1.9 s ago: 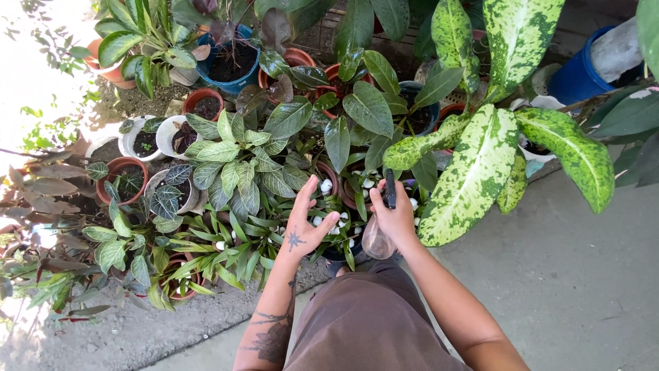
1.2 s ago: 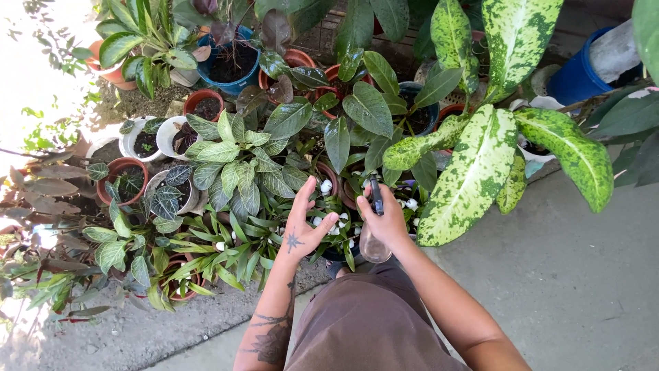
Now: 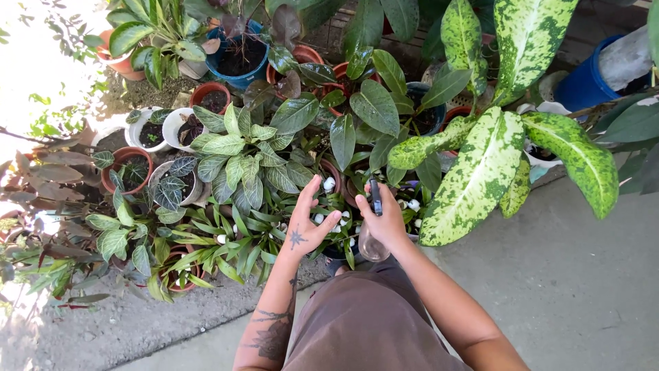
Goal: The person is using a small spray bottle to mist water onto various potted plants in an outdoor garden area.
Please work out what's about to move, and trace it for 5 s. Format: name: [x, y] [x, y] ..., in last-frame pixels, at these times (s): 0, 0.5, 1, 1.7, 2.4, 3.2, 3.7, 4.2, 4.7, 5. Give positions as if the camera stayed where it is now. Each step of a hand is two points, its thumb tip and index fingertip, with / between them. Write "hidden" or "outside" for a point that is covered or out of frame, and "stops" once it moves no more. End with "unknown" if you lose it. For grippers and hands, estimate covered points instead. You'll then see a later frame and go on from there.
clear spray bottle with black nozzle: [374, 234] [380, 232] [381, 234] [376, 237] [399, 224] [386, 208] [361, 210] [357, 216] [384, 226] [391, 225]
narrow speckled dieffenbachia leaf: [424, 146] [424, 146] [424, 146] [424, 146] [424, 146] [424, 146] [426, 144] [445, 162] [460, 164] [459, 167]
left hand: [340, 212]/[319, 177] [354, 214]/[335, 176] [360, 218]/[344, 178] [355, 219]/[342, 181] [400, 235]/[404, 185] [401, 187]/[404, 167] [377, 188]/[383, 177] [377, 191]/[380, 183] [399, 195]/[400, 185] [404, 193]/[404, 181]
right hand: [359, 194]/[367, 190] [372, 190]/[381, 187] [368, 194]/[377, 190] [361, 197]/[369, 194] [386, 193]/[404, 185] [406, 185]/[404, 173] [404, 154]/[420, 169] [441, 180]/[443, 185] [465, 185]/[466, 187] [464, 187]/[465, 189]

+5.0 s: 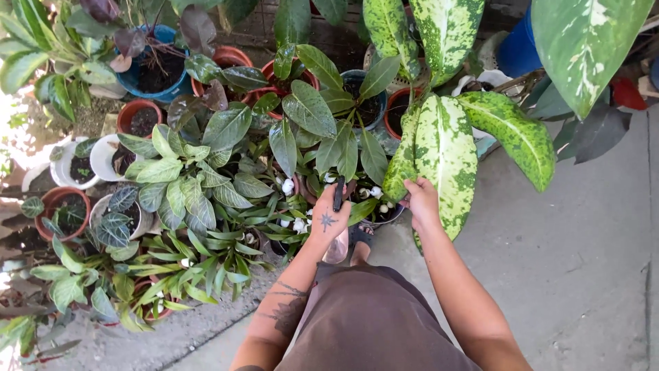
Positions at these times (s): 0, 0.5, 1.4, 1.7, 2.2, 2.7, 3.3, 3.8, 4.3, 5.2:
right hand: [409, 181]/[411, 182] [398, 176]/[401, 177] [400, 174]/[405, 175] [400, 175]/[404, 176] [403, 176]/[406, 177] [400, 177]/[404, 176] [399, 176]/[403, 176] [382, 174]/[391, 171] [384, 175]/[391, 171] [389, 178]/[398, 174]

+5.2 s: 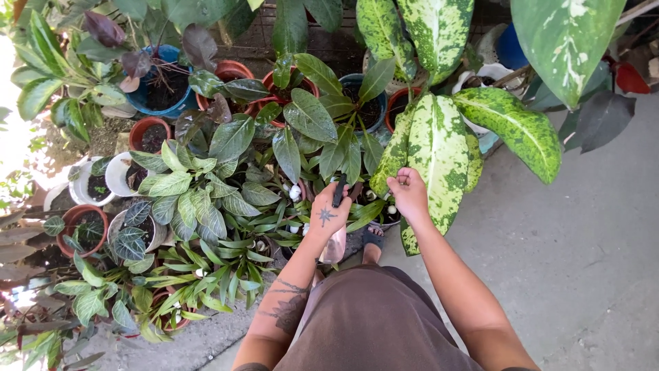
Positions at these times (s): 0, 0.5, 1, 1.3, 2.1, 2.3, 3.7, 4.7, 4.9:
clear spray bottle with black nozzle: [334, 238] [332, 240] [331, 235] [333, 239] [331, 238] [330, 237] [337, 216] [333, 222] [325, 227]
narrow speckled dieffenbachia leaf: [394, 156] [393, 153] [394, 153] [394, 154] [391, 153] [389, 151] [373, 145] stops
left hand: [346, 199]/[348, 192] [345, 200]/[346, 194] [338, 196]/[340, 190] [346, 198]/[349, 194] [342, 199]/[343, 190] [341, 200]/[341, 193] [349, 187]/[334, 173] [315, 214]/[294, 181] [282, 215]/[257, 190]
right hand: [390, 178]/[399, 173] [389, 177]/[398, 173] [390, 178]/[399, 173] [390, 179]/[399, 173] [385, 179]/[393, 173] [383, 180]/[390, 174] [353, 211]/[354, 170] [314, 193]/[319, 172] [297, 190]/[307, 183]

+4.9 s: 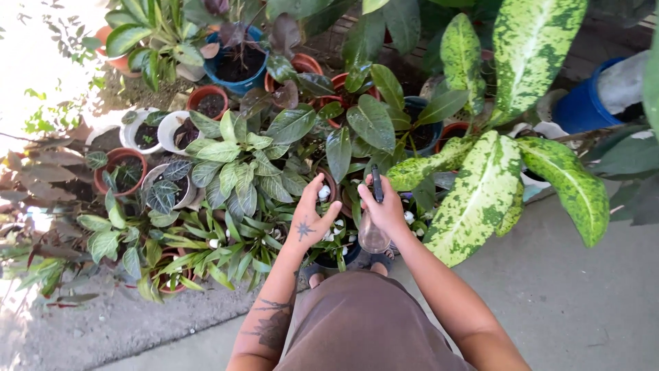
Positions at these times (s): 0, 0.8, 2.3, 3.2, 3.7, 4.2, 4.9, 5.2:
clear spray bottle with black nozzle: [374, 228] [330, 221] [330, 228] [297, 220] [306, 213] [305, 213] [308, 216] [307, 218]
left hand: [339, 204]/[322, 175] [295, 202]/[289, 183] [296, 214]/[292, 199] [276, 198]/[280, 181] [286, 193]/[289, 176] [281, 190]/[283, 174] stops
right hand: [358, 185]/[366, 182] [318, 180]/[329, 181] [319, 186]/[328, 189] [299, 177]/[306, 184] [305, 173]/[313, 176] [302, 173]/[313, 174] [306, 175]/[313, 178] [304, 177]/[311, 182]

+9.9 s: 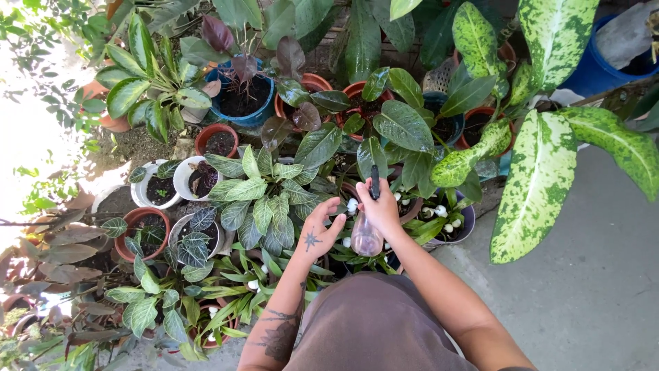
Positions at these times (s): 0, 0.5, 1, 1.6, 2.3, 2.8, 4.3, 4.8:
clear spray bottle with black nozzle: [367, 229] [368, 229] [368, 227] [354, 226] [307, 233] [287, 227] [272, 238] [270, 236]
left hand: [344, 215]/[339, 199] [360, 225]/[351, 190] [370, 223]/[359, 181] [362, 226]/[348, 179] [317, 221]/[292, 187] [294, 210]/[270, 189] [263, 203]/[259, 192] [264, 201]/[261, 187]
right hand: [358, 184]/[366, 188] [359, 184]/[367, 187] [357, 182]/[366, 184] [334, 191]/[343, 175] [281, 219]/[284, 186] [269, 237]/[270, 191] [284, 200]/[283, 167] [285, 197]/[284, 165]

